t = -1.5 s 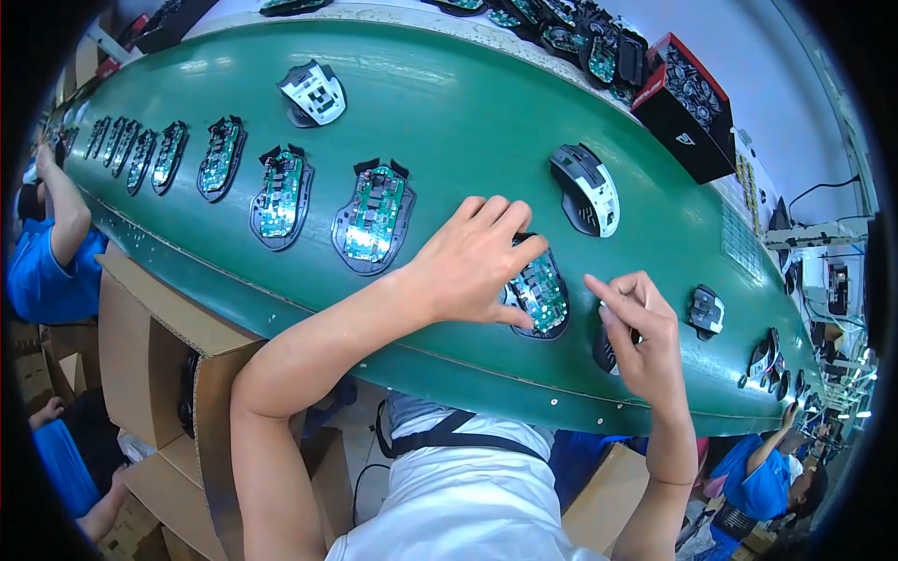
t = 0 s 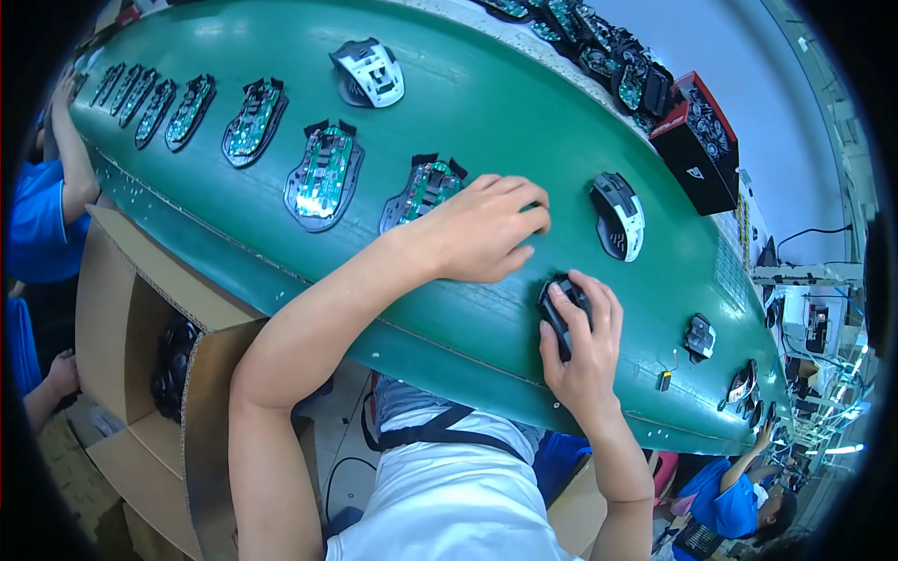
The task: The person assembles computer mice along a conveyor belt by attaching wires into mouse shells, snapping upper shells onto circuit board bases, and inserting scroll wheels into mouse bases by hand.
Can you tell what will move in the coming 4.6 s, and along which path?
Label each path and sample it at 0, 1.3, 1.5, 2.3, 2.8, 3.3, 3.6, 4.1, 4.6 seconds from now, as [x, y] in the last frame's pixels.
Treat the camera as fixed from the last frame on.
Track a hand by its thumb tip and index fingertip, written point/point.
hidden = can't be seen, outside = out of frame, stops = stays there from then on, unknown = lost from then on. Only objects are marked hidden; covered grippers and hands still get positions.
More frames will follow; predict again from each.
black mouse base with green circuit board: hidden hidden hidden hidden hidden [645, 406] [638, 410] [617, 425] [607, 377]
black and white mouse upper shell: [564, 313] [617, 339] [626, 345] [662, 367] [680, 380] [655, 396] [651, 400] [629, 419] [626, 363]
left hand: [523, 257]/[540, 230] [606, 340]/[626, 301] [613, 350]/[633, 315] [652, 398]/[651, 358] [679, 402]/[681, 373] [649, 428]/[655, 388] [639, 423]/[650, 385] [626, 432]/[643, 395] [586, 390]/[596, 354]
right hand: [549, 328]/[555, 291] [611, 352]/[642, 340] [619, 336]/[644, 297] [702, 356]/[669, 346] [691, 366]/[675, 355] [700, 370]/[676, 384] [676, 397]/[665, 380] [637, 416]/[654, 395] [680, 372]/[687, 367]

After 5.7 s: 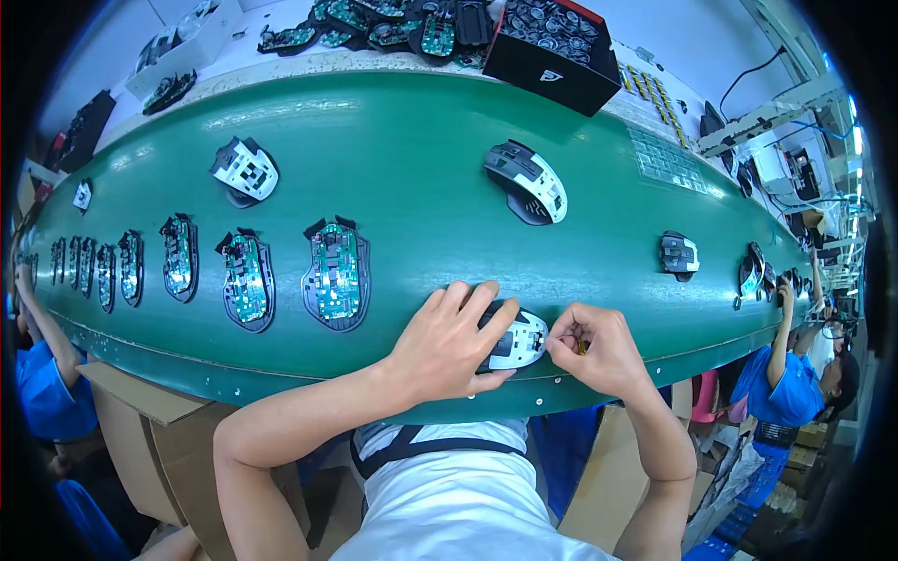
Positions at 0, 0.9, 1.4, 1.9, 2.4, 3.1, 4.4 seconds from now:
black and white mouse upper shell: [511, 338] [512, 339] [511, 339] [509, 324] [570, 309] [593, 292] [593, 292]
small battery with wires: [581, 346] [570, 355] [564, 360] [566, 316] [608, 339] [620, 344] [620, 344]
black and white mouse upper shell: [679, 254] [679, 254] [679, 254] [674, 257] [676, 238] [515, 299] [519, 278]
black mouse base with green circuit board: [337, 273] [337, 273] [337, 273] [337, 273] [337, 273] [450, 281] [379, 285]
left hand: [499, 369]/[513, 306] [496, 372]/[513, 307] [494, 372]/[513, 307] [486, 346]/[520, 303] [538, 337]/[578, 305] [412, 312]/[425, 275] [333, 286]/[352, 251]
right hand: [551, 343]/[558, 342] [550, 335]/[559, 334] [548, 336]/[558, 334] [657, 273]/[664, 243] [667, 251]/[671, 221] [516, 322]/[527, 265] [539, 49]/[541, 47]

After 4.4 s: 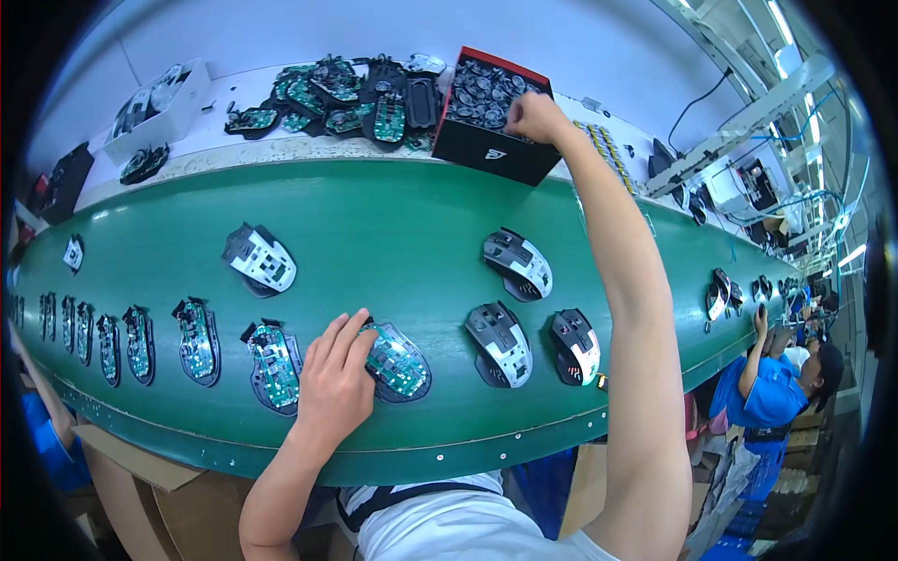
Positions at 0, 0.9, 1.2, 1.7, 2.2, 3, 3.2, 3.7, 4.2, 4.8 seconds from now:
black mouse base with green circuit board: [564, 367] [577, 371] [581, 373] [546, 394] [525, 417] [514, 427] [509, 436] [496, 443] [479, 464] [471, 460]
black and white mouse upper shell: [575, 345] [588, 344] [602, 370] [566, 392] [548, 414] [540, 422] [536, 431] [518, 444] [500, 456] [492, 465]
left hand: [354, 365]/[370, 335] [558, 361]/[570, 302] [598, 395]/[595, 324] [557, 415]/[539, 352] [554, 425]/[525, 363] [540, 458]/[528, 383] [540, 468]/[524, 390] [515, 491]/[507, 390] [500, 495]/[478, 413] [467, 502]/[457, 393]
right hand: [511, 128]/[512, 125] [569, 368]/[599, 325] [574, 395]/[593, 345] [558, 428]/[550, 373] [540, 460]/[541, 394] [529, 471]/[532, 415] [522, 471]/[526, 415] [485, 477]/[521, 406] [518, 471]/[491, 414] [443, 496]/[500, 428]

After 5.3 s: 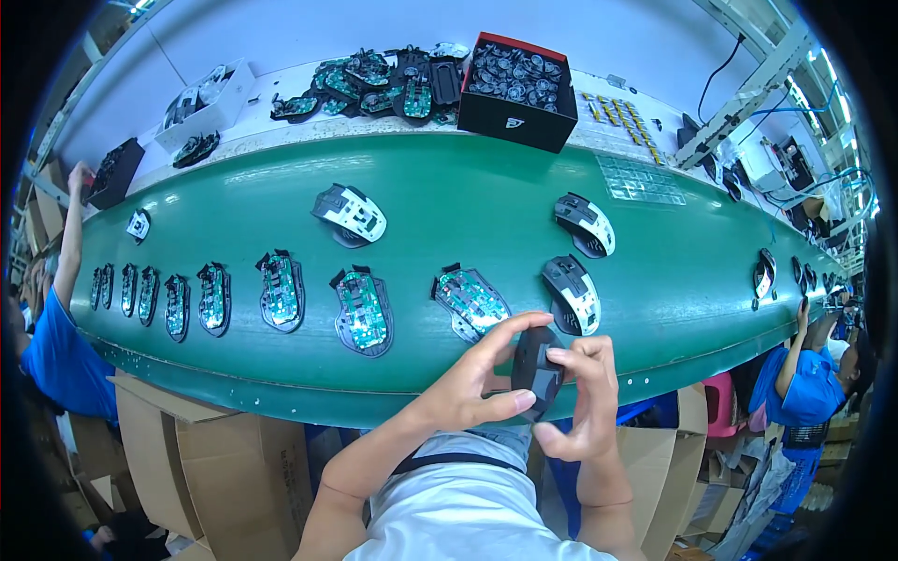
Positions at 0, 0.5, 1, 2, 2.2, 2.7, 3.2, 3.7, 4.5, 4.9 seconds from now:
black mouse base with green circuit board: [525, 369] [513, 373] [514, 376] [494, 382] [494, 383] [490, 382] [482, 379] [466, 382] [471, 375] [460, 379]
black and white mouse upper shell: [544, 370] [535, 373] [532, 378] [526, 371] [526, 375] [522, 373] [512, 370] [499, 378] [491, 379] [480, 381]
round scroll wheel: hidden [575, 366] [569, 365] [557, 365] [550, 368] [550, 363] [541, 358] [531, 371] hidden hidden
left hand: [532, 403]/[546, 318] [525, 419]/[534, 325] [521, 389]/[524, 333] [514, 416]/[526, 331] [512, 420]/[523, 335] [512, 422]/[515, 338] [504, 415]/[506, 329] [486, 415]/[498, 342] [465, 443]/[473, 320] [461, 439]/[480, 329]
right hand: [528, 423]/[554, 357] [533, 417]/[553, 362] [522, 426]/[533, 347] [525, 413]/[532, 336] [527, 413]/[529, 337] [524, 412]/[522, 333] [511, 412]/[514, 335] [477, 421]/[510, 354] [493, 414]/[494, 360] [471, 425]/[475, 383]

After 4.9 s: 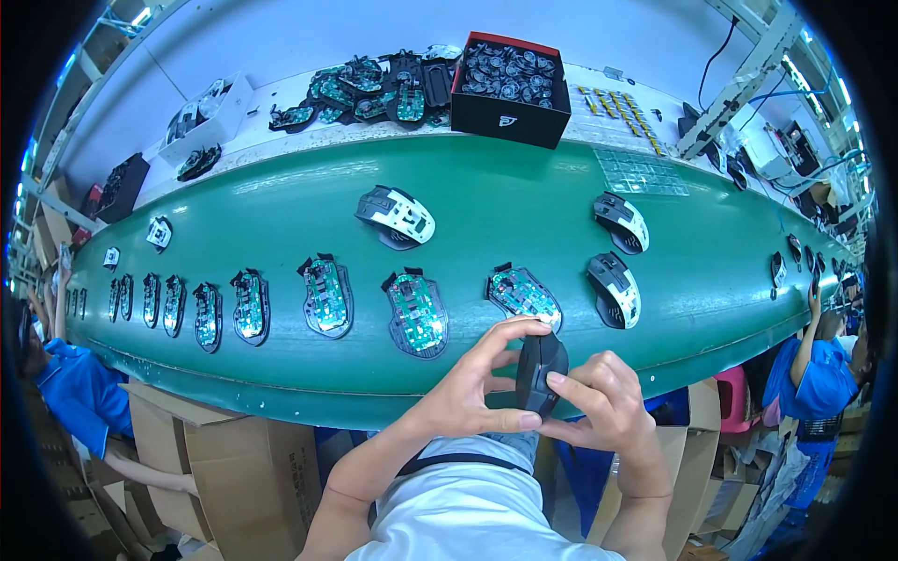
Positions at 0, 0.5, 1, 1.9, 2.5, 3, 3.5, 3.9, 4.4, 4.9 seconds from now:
black mouse base with green circuit board: [529, 373] [524, 400] [518, 410] [503, 383] [514, 371] [497, 377] [496, 387] [479, 409] [482, 405] [459, 403]
black and white mouse upper shell: [549, 373] [542, 398] [539, 409] [527, 383] [539, 363] [525, 370] [526, 382] [503, 407] [501, 397] [483, 400]
left hand: [536, 429]/[540, 324] [522, 439]/[542, 350] [510, 445]/[537, 361] [520, 427]/[507, 342] [519, 424]/[519, 320] [507, 435]/[504, 331] [500, 415]/[501, 341] [487, 430]/[510, 367] [482, 417]/[501, 354] [471, 412]/[487, 371]
right hand: [537, 416]/[550, 375] [539, 437]/[534, 388] [540, 449]/[530, 396] [515, 422]/[532, 356] [520, 378]/[542, 331] [507, 395]/[534, 349] [484, 437]/[508, 357] [473, 440]/[500, 370] [473, 428]/[497, 365] [459, 424]/[493, 370]

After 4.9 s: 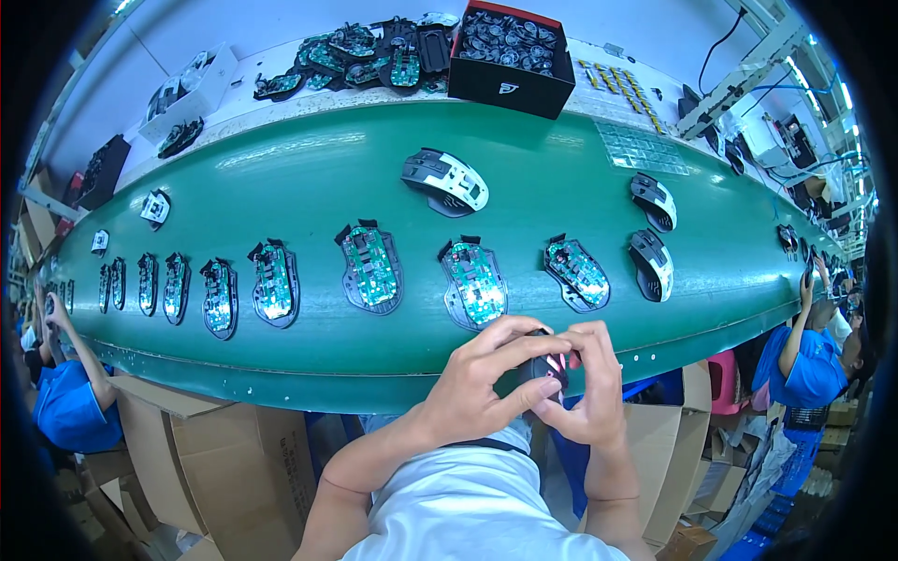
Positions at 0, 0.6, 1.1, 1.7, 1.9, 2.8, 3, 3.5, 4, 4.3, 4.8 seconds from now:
black mouse base with green circuit board: [532, 376] [534, 383] [522, 356] [496, 332] [494, 330] [491, 337] [491, 339] [489, 341] [488, 348] [485, 352] [483, 363]
black and white mouse upper shell: [551, 372] [551, 380] [576, 370] [574, 327] [565, 323] [565, 309] stops
round scroll wheel: hidden hidden hidden hidden hidden [533, 333] [519, 340] [505, 342] [493, 335] [485, 337] [467, 335]
left hand: [554, 384]/[563, 342] [549, 384]/[547, 336] [508, 311]/[536, 288] [453, 292]/[473, 272] [454, 297]/[470, 272] [482, 335]/[471, 279] [497, 364]/[476, 284] [494, 368]/[477, 285] [486, 371]/[479, 286] [480, 371]/[479, 293] [471, 383]/[472, 295]
right hand: [528, 397]/[559, 341] [526, 403]/[555, 347] [616, 371]/[585, 330] [613, 314]/[592, 302] [603, 317]/[593, 299] [522, 348]/[530, 323] [511, 359]/[523, 322] [508, 358]/[504, 332] [502, 352]/[489, 328] [506, 355]/[484, 325] [493, 359]/[480, 335]

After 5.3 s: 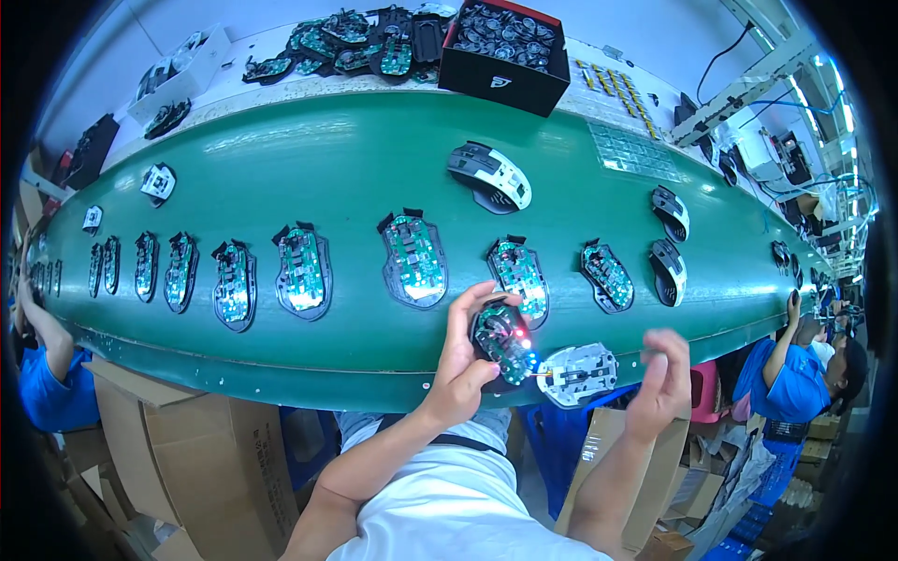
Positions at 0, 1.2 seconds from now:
black and white mouse upper shell: [577, 374] [556, 365]
round scroll wheel: [495, 328] [501, 350]
left hand: [499, 371]/[497, 283] [488, 375]/[475, 298]
right hand: [640, 358]/[637, 345] [540, 396]/[588, 376]

